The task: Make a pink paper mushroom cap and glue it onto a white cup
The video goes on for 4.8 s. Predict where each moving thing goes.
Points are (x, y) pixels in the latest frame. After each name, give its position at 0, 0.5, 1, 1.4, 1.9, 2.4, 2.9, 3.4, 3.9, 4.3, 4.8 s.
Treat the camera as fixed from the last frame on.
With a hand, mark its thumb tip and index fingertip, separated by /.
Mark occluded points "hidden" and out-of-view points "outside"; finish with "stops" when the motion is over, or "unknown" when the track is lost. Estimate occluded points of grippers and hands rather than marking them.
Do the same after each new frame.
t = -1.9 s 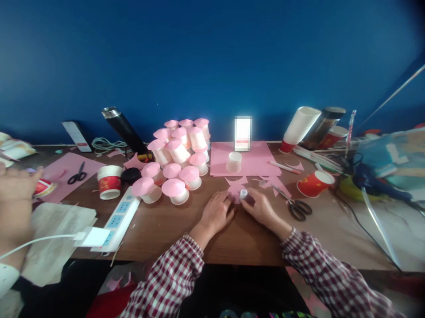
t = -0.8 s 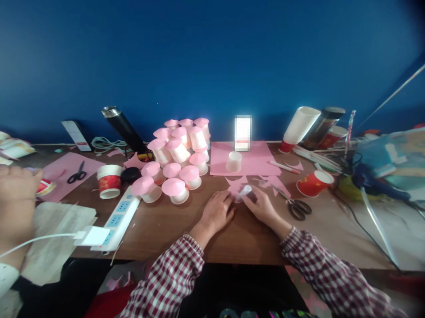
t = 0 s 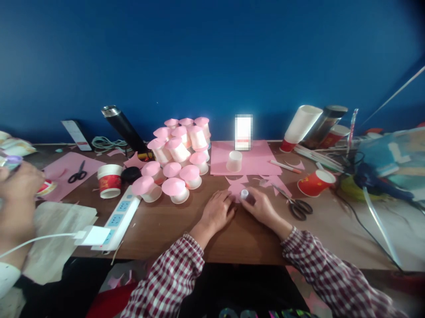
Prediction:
white glue stick: (244, 195) (242, 194) (257, 187) (269, 185) (273, 184) (276, 218) (271, 194) (267, 195) (268, 190) stops
left hand: (235, 207)/(237, 198) (236, 207)/(237, 197) (236, 207)/(237, 200) (235, 207)/(237, 200) (235, 207)/(236, 197) (251, 211)/(250, 211) (231, 197)/(227, 191) (231, 199)/(229, 192) (230, 199)/(231, 195) (233, 195)/(230, 187) (235, 191)/(232, 190)
right hand: (243, 198)/(243, 195) (240, 198)/(239, 193) (255, 185)/(252, 186) (265, 180)/(262, 179) (263, 183)/(263, 183) (253, 216)/(253, 212) (263, 193)/(265, 185) (252, 196)/(252, 187) (248, 197)/(245, 191) (249, 192)/(246, 192) (245, 191)/(243, 188)

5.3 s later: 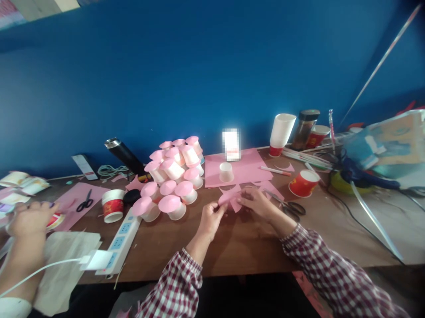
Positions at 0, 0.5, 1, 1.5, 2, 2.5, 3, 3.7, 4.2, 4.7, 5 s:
left hand: (228, 203)/(228, 208) (229, 202)/(229, 202) (231, 206)/(232, 203) (231, 204)/(231, 204) (231, 204)/(232, 203) (234, 207)/(232, 202) (232, 205)/(230, 197) (232, 208)/(227, 196) (232, 210)/(225, 199) (231, 212)/(223, 201) (231, 214)/(220, 202)
right hand: (236, 199)/(238, 199) (236, 195)/(236, 196) (238, 199)/(239, 200) (237, 198)/(238, 198) (236, 197)/(239, 197) (236, 198)/(239, 197) (233, 206)/(233, 197) (232, 207)/(234, 198) stops

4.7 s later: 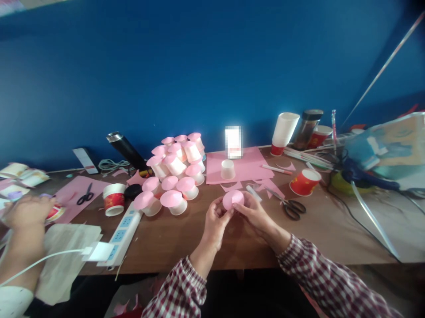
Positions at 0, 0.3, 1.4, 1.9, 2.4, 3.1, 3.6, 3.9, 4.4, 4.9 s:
white glue stick: (254, 193) (254, 193) (254, 193) (254, 193) (254, 193) (254, 193) (253, 193) (252, 195) (248, 201) (243, 201)
pink paper mushroom cap: (233, 200) (232, 201) (230, 204) (232, 204) (253, 191) (263, 214) (260, 217) stops
small white paper cup: (228, 170) (228, 170) (228, 170) (228, 170) (228, 170) (228, 168) (230, 205) (230, 207) stops
left hand: (233, 207)/(225, 197) (233, 209)/(222, 198) (230, 208)/(219, 198) (232, 210)/(223, 198) (219, 194)/(217, 190) (234, 169)/(225, 159) (234, 210)/(227, 193) (237, 213)/(224, 196) (237, 215)/(227, 198) (238, 216)/(228, 199)
right hand: (234, 203)/(235, 195) (233, 204)/(234, 196) (233, 209)/(235, 199) (235, 210)/(235, 200) (255, 199)/(255, 188) (272, 213)/(268, 201) (256, 199)/(256, 193) (259, 199)/(256, 195) (255, 198)/(256, 198) (249, 200)/(250, 200)

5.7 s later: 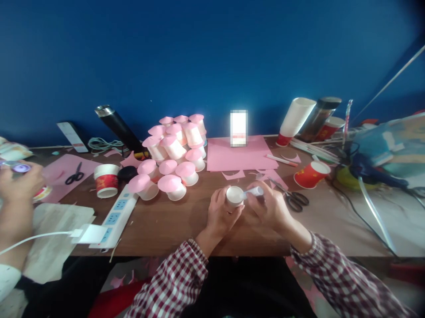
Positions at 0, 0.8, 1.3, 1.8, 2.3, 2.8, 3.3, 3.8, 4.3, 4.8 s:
white glue stick: (254, 192) (257, 193) (255, 195) (255, 196) (258, 198) (259, 200) (258, 200) (269, 190) (269, 170) (272, 169)
right hand: (249, 196)/(249, 192) (253, 195)/(255, 193) (250, 197)/(253, 196) (251, 198)/(252, 196) (253, 200)/(256, 198) (254, 202)/(257, 199) (254, 202)/(257, 200) (266, 192)/(268, 188) (270, 173)/(270, 168) (272, 171)/(272, 167)

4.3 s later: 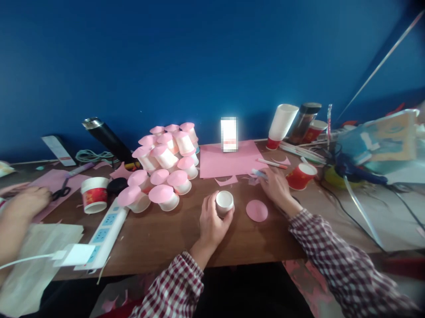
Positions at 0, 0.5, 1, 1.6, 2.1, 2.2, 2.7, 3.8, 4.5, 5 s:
white glue stick: (260, 174) (263, 173) (250, 204) (249, 207) (249, 205) (248, 205) (247, 208) (248, 209) (247, 208) (252, 208)
right hand: (262, 177)/(261, 172) (263, 175)/(263, 171) (252, 203)/(246, 197) (249, 211)/(245, 202) (248, 210)/(246, 204) (247, 210)/(245, 205) (245, 209)/(245, 204) (243, 209)/(243, 206) (241, 209)/(242, 206) (248, 208)/(247, 204)

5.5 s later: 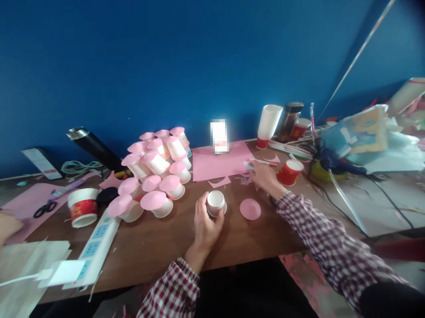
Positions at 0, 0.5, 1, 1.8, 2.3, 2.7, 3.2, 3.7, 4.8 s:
pink paper mushroom cap: (250, 208) (250, 208) (251, 215) (243, 228) (221, 207) (213, 195) stops
left hand: (220, 210)/(208, 193) (220, 210)/(209, 193) (238, 230)/(236, 211) (242, 229)/(230, 214) (215, 203)/(210, 196) (209, 190)/(202, 190) (212, 194)/(204, 195) (211, 196)/(206, 197) (215, 200)/(208, 196)
right hand: (252, 169)/(251, 162) (253, 174)/(251, 167) (255, 217)/(252, 209) (251, 245)/(242, 233) (227, 205)/(222, 197) (215, 188)/(216, 183) (216, 189)/(217, 185) (215, 191)/(217, 186) (217, 204)/(218, 189)

